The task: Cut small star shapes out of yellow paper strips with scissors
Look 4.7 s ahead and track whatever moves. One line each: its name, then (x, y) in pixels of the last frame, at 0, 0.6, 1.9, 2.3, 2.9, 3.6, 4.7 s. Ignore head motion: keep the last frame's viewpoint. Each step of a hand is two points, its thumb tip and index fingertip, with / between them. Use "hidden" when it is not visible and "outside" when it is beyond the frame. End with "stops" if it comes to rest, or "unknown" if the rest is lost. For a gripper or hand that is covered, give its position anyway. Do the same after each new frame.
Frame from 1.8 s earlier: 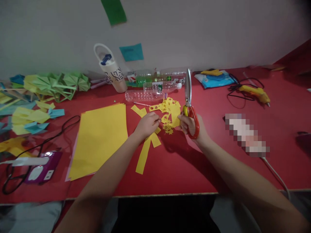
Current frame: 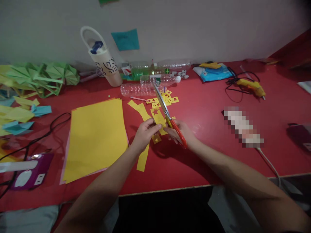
scissors with red and yellow handles: (168, 117) (163, 128) (161, 130) (160, 130) (160, 130) (161, 130) (159, 132)
short yellow paper strip with star cutouts: (159, 120) (135, 114) (137, 116) (137, 116) (137, 116) (137, 117) (142, 117)
left hand: (162, 125)/(160, 125) (137, 115)/(138, 117) (139, 117)/(139, 119) (139, 117)/(140, 118) (138, 117)/(140, 118) (139, 117)/(140, 119) (139, 117)/(135, 118)
right hand: (158, 128)/(168, 130) (157, 140)/(172, 138) (156, 140)/(168, 145) (156, 139)/(167, 145) (156, 139)/(170, 144) (156, 141)/(170, 143) (155, 141)/(166, 148)

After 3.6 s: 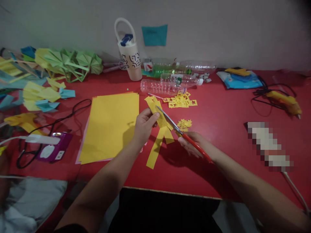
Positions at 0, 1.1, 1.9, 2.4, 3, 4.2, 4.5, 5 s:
short yellow paper strip with star cutouts: (157, 113) (163, 114) (163, 112) (163, 112) (163, 113) (153, 114) (151, 115) (150, 115)
left hand: (159, 113)/(159, 115) (160, 113)/(155, 114) (161, 112)/(158, 114) (160, 112)/(157, 115) (158, 112)/(154, 115) (154, 108)/(148, 114) (154, 108)/(148, 114) (153, 110)/(146, 114)

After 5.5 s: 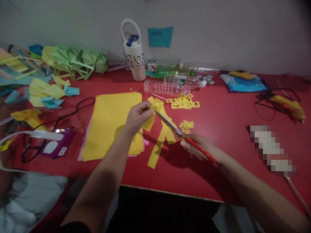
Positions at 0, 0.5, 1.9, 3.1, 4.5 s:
short yellow paper strip with star cutouts: (152, 116) (150, 117) (157, 116) (161, 114) (156, 106)
left hand: (154, 112)/(149, 114) (152, 110)/(147, 116) (158, 109)/(153, 114) (160, 109)/(155, 115) (158, 109)/(153, 109)

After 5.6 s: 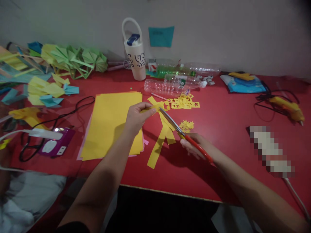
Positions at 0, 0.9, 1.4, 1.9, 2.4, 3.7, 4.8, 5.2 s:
short yellow paper strip with star cutouts: (154, 108) (154, 108) (156, 113) (159, 115) (157, 117) (159, 114) (146, 107) (147, 107)
left hand: (156, 110)/(153, 111) (157, 110)/(154, 111) (161, 111)/(155, 112) (162, 112)/(156, 117) (161, 112)/(154, 117) (176, 121)/(166, 121) (156, 111)/(156, 122) (157, 111)/(156, 121)
right hand: (174, 142)/(186, 147) (175, 141)/(187, 147) (174, 141)/(186, 146) (173, 142)/(185, 149) (174, 141)/(188, 148) (174, 143)/(184, 148) (177, 148)/(187, 152) (175, 145)/(187, 150)

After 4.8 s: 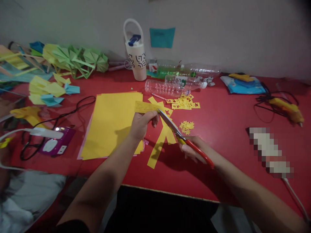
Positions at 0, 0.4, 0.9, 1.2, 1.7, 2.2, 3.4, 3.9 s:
scissors with red and yellow handles: (178, 133) (179, 133) (179, 133) (179, 133) (179, 132) (179, 131) (180, 131) (193, 120)
short yellow paper strip with star cutouts: (147, 107) (148, 108) (148, 107) (148, 107) (148, 109) (152, 114) (152, 114) (150, 110)
left hand: (156, 111)/(157, 122) (157, 111)/(157, 121) (156, 111)/(157, 121) (157, 112)/(156, 121) (157, 111)/(158, 121) (164, 111)/(162, 125) (163, 111)/(162, 125) (157, 112)/(156, 121)
right hand: (177, 148)/(188, 152) (175, 145)/(188, 151) (176, 144)/(187, 151) (175, 144)/(187, 150) (177, 143)/(187, 150) (178, 144)/(183, 152) (178, 142)/(187, 150) (194, 129)/(203, 133)

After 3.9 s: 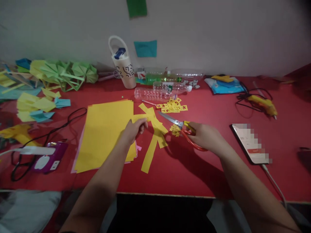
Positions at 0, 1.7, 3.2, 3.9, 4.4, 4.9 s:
scissors with red and yellow handles: (180, 124) (190, 115) stops
short yellow paper strip with star cutouts: (139, 118) (152, 125) stops
smartphone with white charging cable: (250, 143) hidden (251, 140) (247, 136) (244, 131) (232, 114)
left hand: (147, 119)/(146, 127) (179, 139)/(167, 140) (237, 133)/(236, 134) (236, 132)/(236, 130) (227, 127)/(241, 127) (215, 112)/(224, 109)

